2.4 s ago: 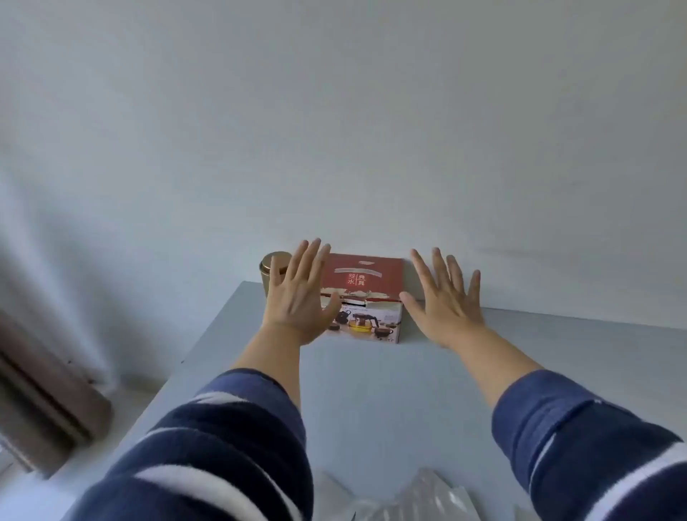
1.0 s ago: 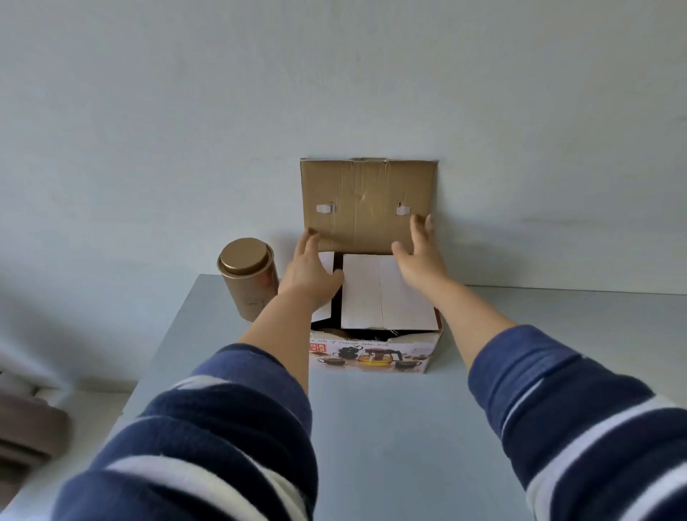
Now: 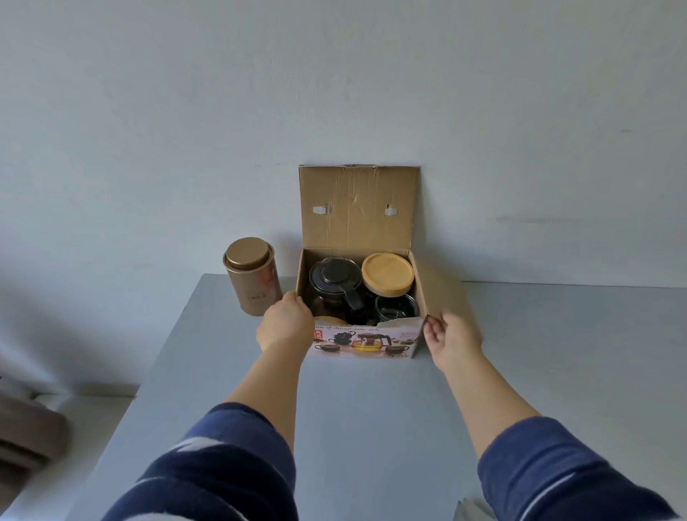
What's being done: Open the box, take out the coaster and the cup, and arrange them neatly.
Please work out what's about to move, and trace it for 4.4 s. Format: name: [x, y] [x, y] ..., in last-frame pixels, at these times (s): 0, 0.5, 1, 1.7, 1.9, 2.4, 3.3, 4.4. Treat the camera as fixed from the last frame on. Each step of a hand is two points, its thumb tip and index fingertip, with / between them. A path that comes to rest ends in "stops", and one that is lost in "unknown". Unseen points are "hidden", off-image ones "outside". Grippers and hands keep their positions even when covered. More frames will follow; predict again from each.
round wooden coaster: [328, 321] hidden hidden hidden [347, 313] [467, 282] [541, 293] [583, 359]
round wooden coaster: [388, 272] [386, 273] [378, 271] [386, 261] [403, 265] [526, 286] [592, 295] [657, 362]
round wooden coaster: hidden hidden hidden hidden hidden [461, 287] [535, 297] [537, 299]
round wooden coaster: [388, 278] [387, 278] [379, 275] [387, 266] [404, 270] [527, 292] [594, 298] [601, 302]
left hand: [295, 295]/[299, 302] [332, 308]/[316, 313] [320, 325]/[317, 327] [351, 315]/[313, 302] [350, 314]/[317, 306] [487, 299]/[438, 276] [555, 308]/[521, 297] [607, 373]/[544, 337]
right hand: [440, 312]/[443, 313] [392, 276]/[396, 259] [373, 287]/[386, 264] [382, 281]/[393, 246] [399, 287]/[413, 255] [518, 306]/[537, 281] [583, 308]/[595, 288] [640, 378]/[649, 357]

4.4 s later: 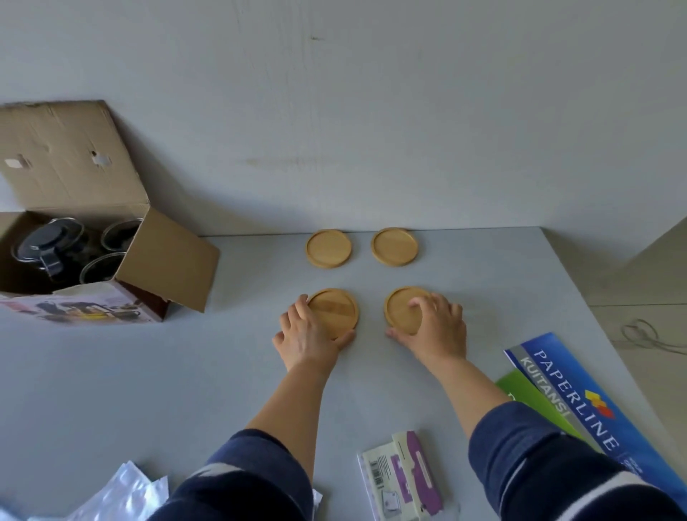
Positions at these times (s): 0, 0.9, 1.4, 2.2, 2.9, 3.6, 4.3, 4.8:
glass cup with black holder: [104, 269] [118, 269] [111, 266] [292, 218] [327, 235] stops
glass cup with black holder: [122, 235] [118, 235] [107, 221] [363, 218] [393, 232] stops
glass cup with black holder: hidden hidden hidden [111, 278] [111, 278] [111, 278] [111, 278] [130, 276]
glass cup with black holder: hidden hidden hidden [129, 251] [129, 251] [129, 251] [108, 232] [181, 211]
left hand: [353, 326]/[300, 292] [125, 276]/[91, 268] [123, 276]/[96, 273] [303, 228]/[277, 205] [333, 235]/[299, 205] [80, 259]/[43, 230] [88, 270]/[40, 232] [122, 273]/[123, 266]
right hand: [386, 329]/[411, 306] [99, 252]/[150, 215] [74, 240]/[142, 196] [340, 216]/[386, 218] [370, 228]/[421, 221] [103, 228]/[124, 215] [94, 244]/[124, 211] [154, 216]/[204, 186]

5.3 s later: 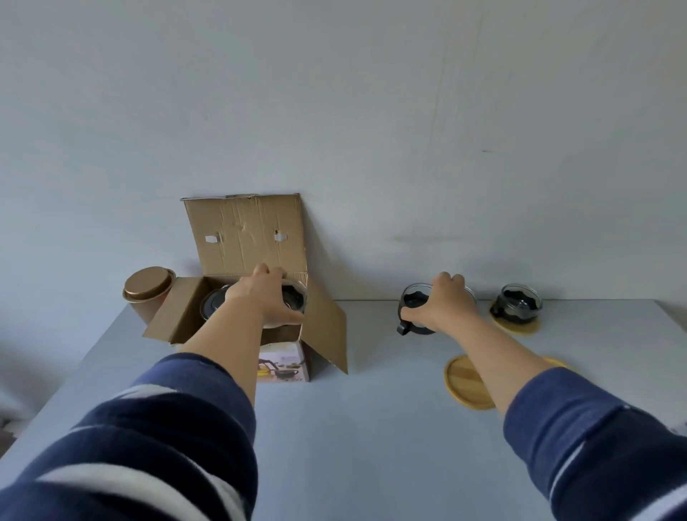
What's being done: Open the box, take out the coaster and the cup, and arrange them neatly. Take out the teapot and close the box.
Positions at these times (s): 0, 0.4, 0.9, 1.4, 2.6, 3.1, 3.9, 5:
red cardboard tea set box: [252, 322] [252, 322] [252, 322] [252, 322] [252, 322] [252, 322] [252, 322] [218, 333]
glass cup with black holder: [286, 300] [421, 319] [488, 370] stops
glass cup with black holder: [420, 308] [525, 339] [564, 370] [551, 375] stops
glass teapot with black lid: [217, 304] [217, 304] [217, 304] [217, 304] [236, 306] [315, 256] [394, 307] [405, 304]
left hand: [304, 316]/[286, 273] [437, 340]/[402, 295] [503, 395]/[469, 345] [463, 360]/[422, 311] [234, 341]/[179, 311] [234, 342]/[178, 313] [235, 338]/[181, 312] [185, 345]/[172, 317]
right hand: [398, 313]/[434, 288] [501, 344]/[541, 323] [538, 372]/[578, 354] [517, 355]/[541, 328] [231, 314]/[252, 321] [309, 254]/[326, 262] [391, 306]/[417, 319] [269, 316]/[282, 309]

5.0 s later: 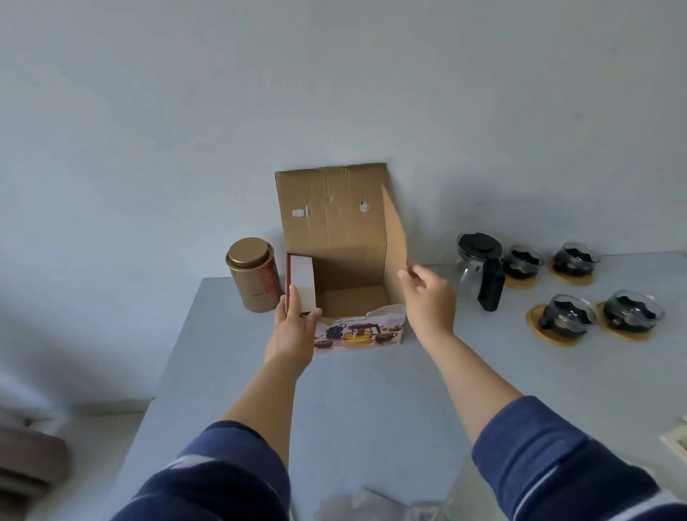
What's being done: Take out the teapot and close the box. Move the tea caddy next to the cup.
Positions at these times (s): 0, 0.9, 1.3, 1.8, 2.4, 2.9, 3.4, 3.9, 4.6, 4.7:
red cardboard tea set box: [346, 292] [347, 279] [345, 281] [348, 279] stops
gold cylindrical tea caddy: [254, 274] [254, 274] [254, 274] [254, 274] [254, 274] [250, 273] [251, 269] [391, 212] outside [681, 231]
left hand: [314, 306]/[289, 282] [312, 285]/[289, 262] [291, 262]/[289, 263] [299, 272]/[296, 263] [306, 273]/[289, 270] [310, 381]/[275, 351] [307, 381]/[277, 349] [359, 392]/[350, 360] [558, 360]/[524, 336] [561, 362]/[524, 337]
right hand: [404, 271]/[405, 267] [375, 217]/[390, 194] [397, 243]/[394, 225] [405, 277]/[394, 260] [405, 277]/[395, 267] [238, 284]/[262, 244] [226, 273]/[264, 246] [370, 208]/[405, 184] [668, 220]/outside [659, 230]/outside

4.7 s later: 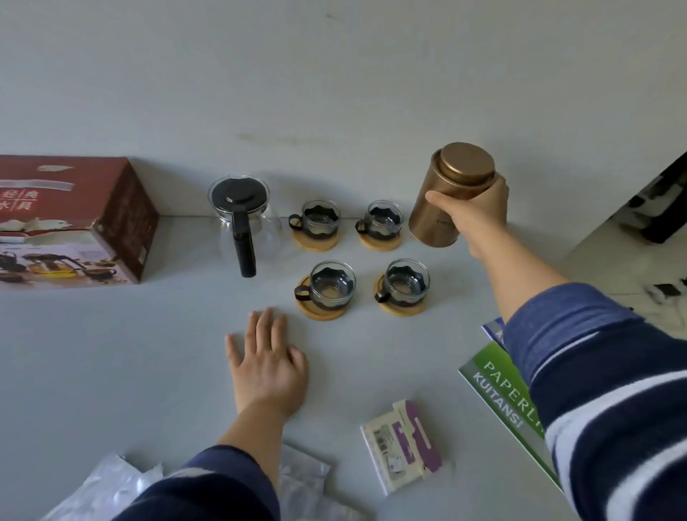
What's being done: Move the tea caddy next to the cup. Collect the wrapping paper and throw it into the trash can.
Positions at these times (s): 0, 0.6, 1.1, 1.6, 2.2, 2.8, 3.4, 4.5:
gold cylindrical tea caddy: [452, 194] [440, 208] stops
bunch of silver wrapping papers: [304, 486] [304, 486] [304, 486] [304, 486] [221, 412] [206, 419] [180, 460] outside
left hand: [290, 343]/[279, 310] [292, 346]/[277, 317] [277, 338]/[263, 306] outside outside outside outside outside
right hand: [422, 190]/[471, 174] [419, 213]/[472, 194] [388, 274]/[421, 235] [209, 510]/[286, 439] outside/[162, 484] outside/[164, 496] outside outside

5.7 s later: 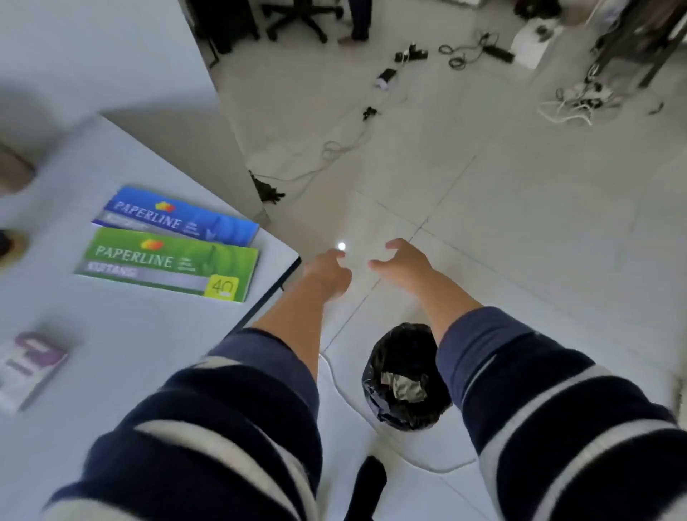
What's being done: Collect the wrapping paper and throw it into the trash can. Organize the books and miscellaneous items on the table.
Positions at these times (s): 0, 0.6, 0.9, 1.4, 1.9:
green Paperline receipt book: [170, 264] [170, 264] [190, 260] [196, 233] [200, 253]
blue Paperline receipt book: [177, 217] [177, 217] [177, 217] [260, 224] hidden
small white and purple package: [27, 370] [30, 353] [32, 345] [96, 223] [131, 208]
left hand: [340, 273]/[342, 254] [66, 346]/[17, 314] [53, 344]/[7, 333] [111, 214]/[88, 229] [117, 221]/[103, 228]
right hand: [368, 261]/[387, 245] [130, 308]/[140, 256] [146, 295]/[156, 250] [148, 254]/[157, 213] [127, 214]/[160, 213]

